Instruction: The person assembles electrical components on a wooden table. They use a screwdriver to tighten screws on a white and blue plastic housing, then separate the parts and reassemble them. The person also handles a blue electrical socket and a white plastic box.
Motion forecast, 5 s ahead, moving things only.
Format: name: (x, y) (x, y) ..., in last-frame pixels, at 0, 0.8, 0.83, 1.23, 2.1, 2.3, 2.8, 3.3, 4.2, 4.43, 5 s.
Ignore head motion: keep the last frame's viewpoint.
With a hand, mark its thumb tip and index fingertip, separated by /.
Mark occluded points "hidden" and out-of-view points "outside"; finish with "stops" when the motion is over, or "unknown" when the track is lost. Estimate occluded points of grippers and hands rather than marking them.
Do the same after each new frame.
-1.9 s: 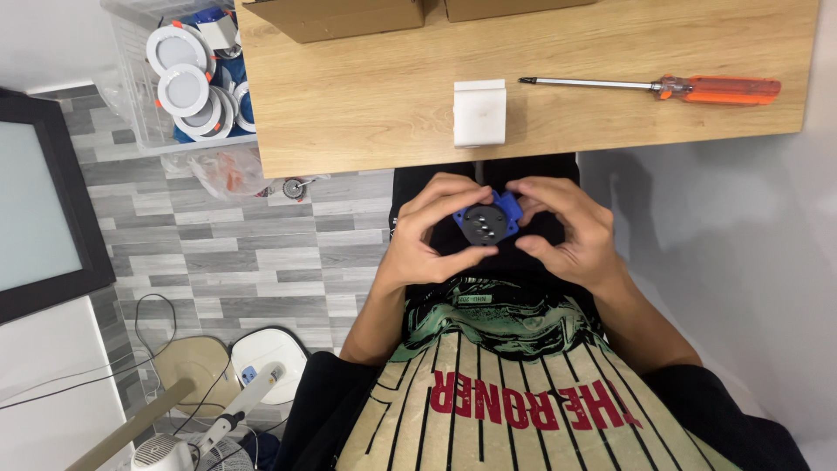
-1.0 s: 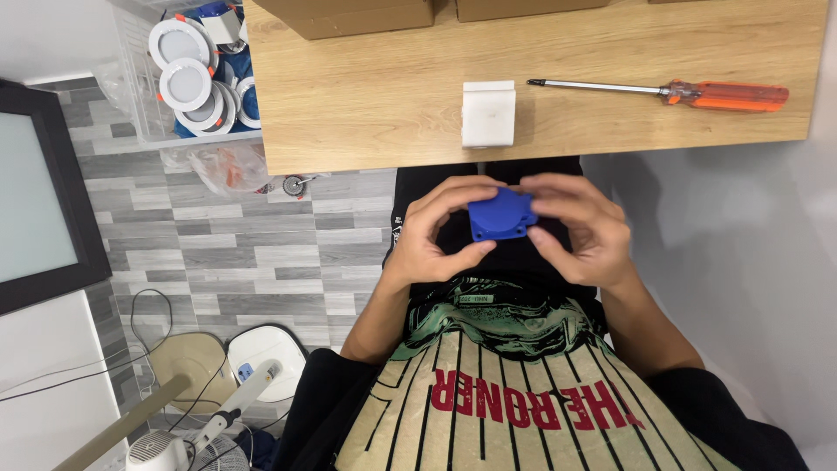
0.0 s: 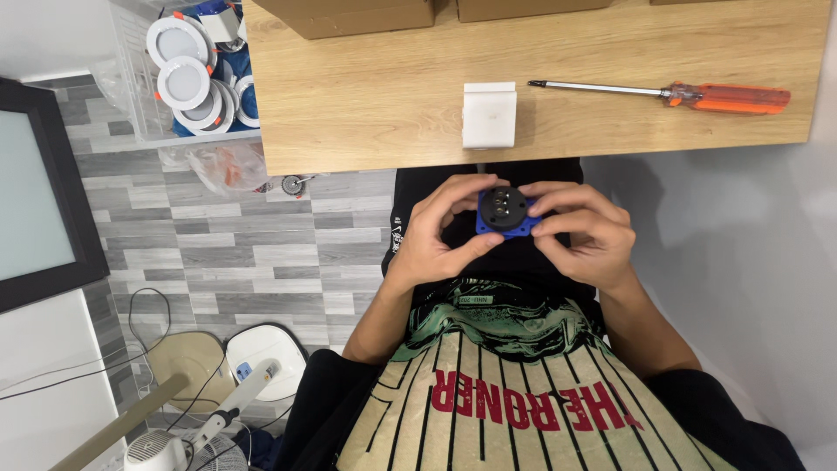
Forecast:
blue socket with black round insert: (505, 211) (502, 203) (502, 201) (440, 42) hidden hidden hidden hidden hidden hidden hidden
white plastic box: (489, 115) (489, 115) (489, 115) (489, 115) (482, 115) (482, 121) (496, 120) (496, 95) (496, 83) (493, 87) (480, 94)
left hand: (504, 238)/(496, 175) (503, 230)/(495, 180) (502, 227)/(494, 178) (453, 87)/(415, 10) outside outside (509, 146)/(481, 72) (473, 105)/(478, 37) (446, 96)/(477, 43) (486, 126)/(481, 46) (491, 132)/(481, 50)
right hand: (529, 223)/(535, 229) (535, 218)/(539, 175) (536, 217)/(539, 174) (520, 150)/(530, 115) (473, 153)/(485, 83) (469, 160)/(483, 88) (480, 150)/(518, 67) (489, 138)/(525, 42) (487, 125)/(522, 53) (486, 129)/(512, 69) (502, 140)/(513, 51)

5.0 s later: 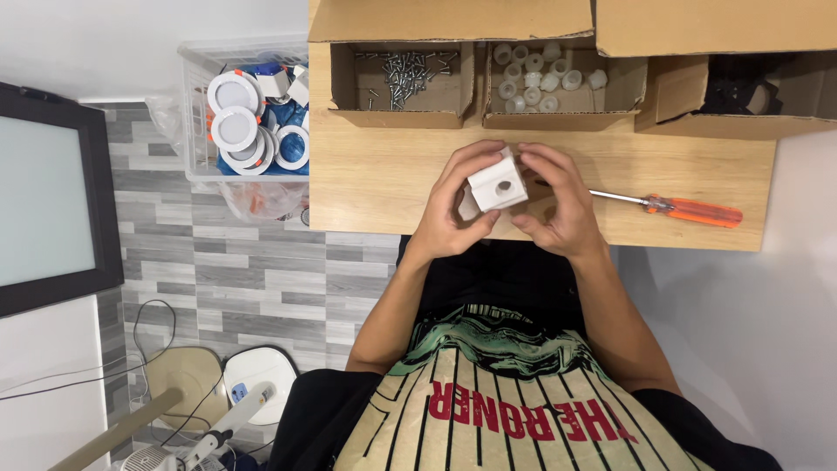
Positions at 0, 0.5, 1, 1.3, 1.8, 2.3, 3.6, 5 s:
white plastic box: (496, 182) (506, 179) (506, 187) (498, 181) (491, 181) (514, 177) (502, 186) (500, 197)
left hand: (503, 212)/(500, 152) (510, 214)/(495, 148) (495, 210)/(493, 138) (498, 201)/(488, 141) (503, 211)/(480, 152) (489, 197)/(488, 132) (497, 211)/(488, 153) (511, 232)/(491, 191)
right hand: (511, 221)/(525, 152) (509, 213)/(539, 143) (499, 214)/(544, 154) (499, 217)/(534, 152) (524, 210)/(529, 166) (522, 208)/(565, 143) (503, 232)/(529, 154) (528, 241)/(537, 155)

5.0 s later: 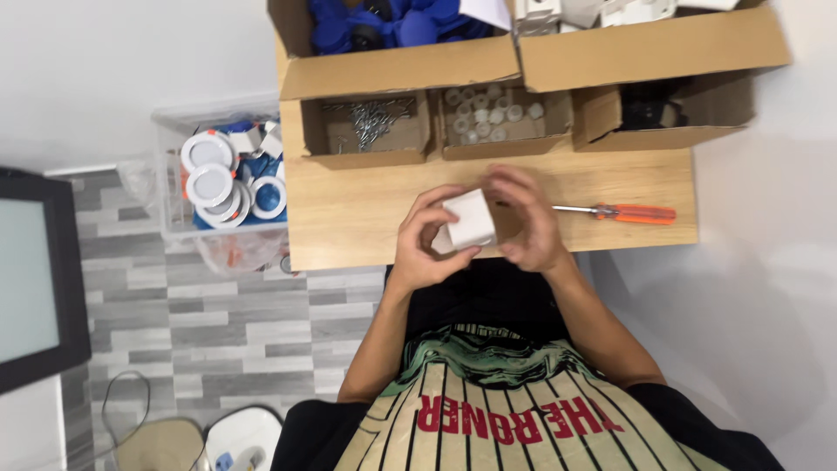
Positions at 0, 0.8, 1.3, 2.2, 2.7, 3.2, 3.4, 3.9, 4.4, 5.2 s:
white housing with blue cover: hidden hidden (265, 140) (312, 142) (325, 148) (287, 173) (258, 177) (405, 250) (459, 261) (455, 240)
left hand: (481, 251)/(458, 216) (460, 227)/(452, 207) (365, 234)/(355, 226) (320, 142)/(299, 132) (341, 149)/(309, 135) (305, 175)/(279, 153) (271, 182)/(246, 164) (411, 266)/(389, 230) (470, 278)/(463, 241) (485, 253)/(474, 239)

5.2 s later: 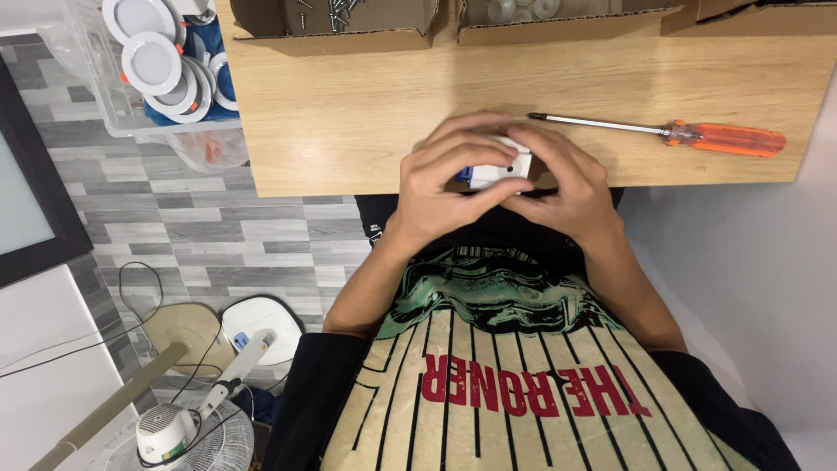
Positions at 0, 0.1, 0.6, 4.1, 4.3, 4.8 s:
left hand: (533, 180)/(521, 161) (541, 185)/(527, 145) (520, 180)/(500, 151) unknown
right hand: (484, 175)/(509, 128) (490, 174)/(514, 129) (490, 172)/(511, 125) (520, 199)/(565, 133) (661, 162)/(716, 134) (690, 151)/(762, 106)

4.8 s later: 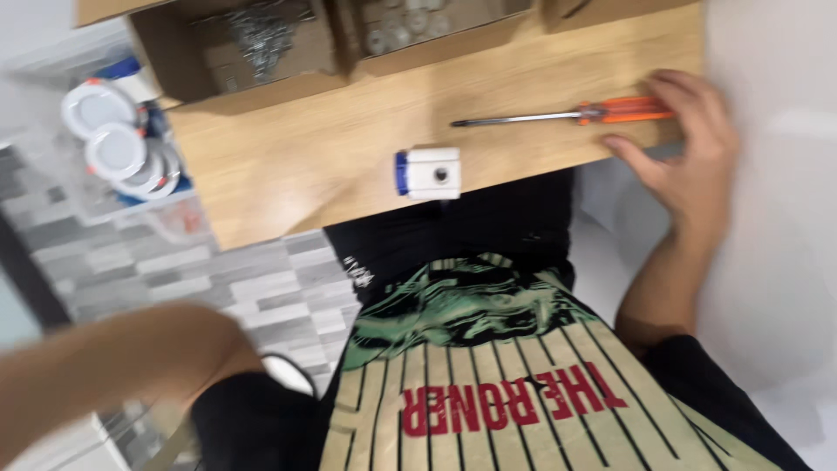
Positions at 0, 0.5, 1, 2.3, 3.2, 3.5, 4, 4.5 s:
white housing with blue cover: (429, 173) (429, 173) (429, 173) (421, 165) (400, 165) (403, 168) stops
orange-handled screwdriver: (582, 114) (582, 114) (582, 114) (625, 131) (572, 161) (568, 165) (560, 173) (561, 172)
left hand: (120, 311)/(151, 255) (377, 335)/(366, 303) (383, 335)/(372, 306) (400, 197)/(449, 184) (426, 192)/(388, 155) (430, 187)/(393, 153) (440, 189)/(404, 154) (441, 189)/(405, 156)
right hand: (603, 133)/(649, 83) (603, 121)/(646, 77) (601, 121)/(641, 80) (703, 140)/(709, 127) (655, 144)/(646, 137) (647, 144)/(638, 141) (609, 161)/(600, 154) (595, 188)/(605, 165)

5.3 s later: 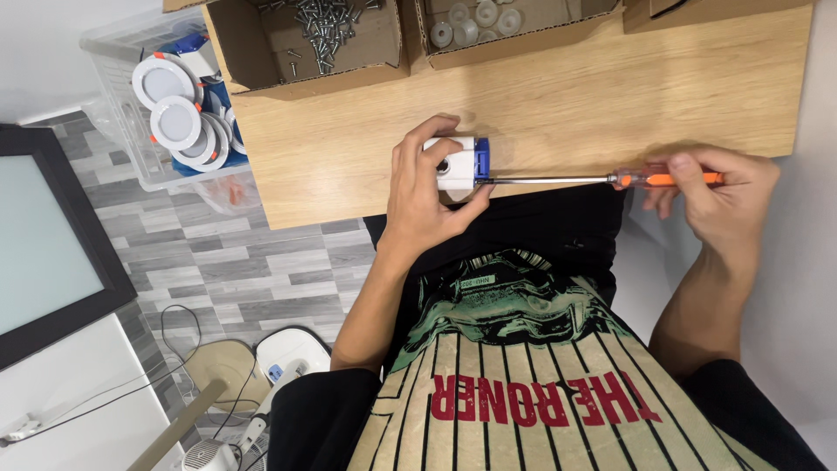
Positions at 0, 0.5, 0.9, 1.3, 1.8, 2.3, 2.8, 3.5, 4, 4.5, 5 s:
orange-handled screwdriver: (615, 179) (618, 176) (619, 178) (618, 180) (620, 180) (617, 183) (624, 183) (621, 186) (626, 185) (626, 176) (640, 178)
left hand: (491, 183)/(459, 147) (492, 183)/(459, 147) (490, 182)/(459, 147) (478, 185)/(457, 145) (474, 183)/(461, 142) (474, 186)/(460, 143) (476, 185)/(460, 142) (477, 185)/(459, 143) (479, 186)/(460, 144) (481, 184)/(459, 141) (486, 179)/(478, 152)
right hand: (669, 150)/(653, 158) (660, 185)/(665, 161) (657, 182)/(666, 166) (669, 164)/(665, 157) (676, 164)/(666, 161) (678, 163)/(663, 164) (666, 204)/(684, 168) (694, 171)/(672, 161) (669, 204)/(675, 163) (689, 187)/(682, 154) (683, 196)/(703, 178)

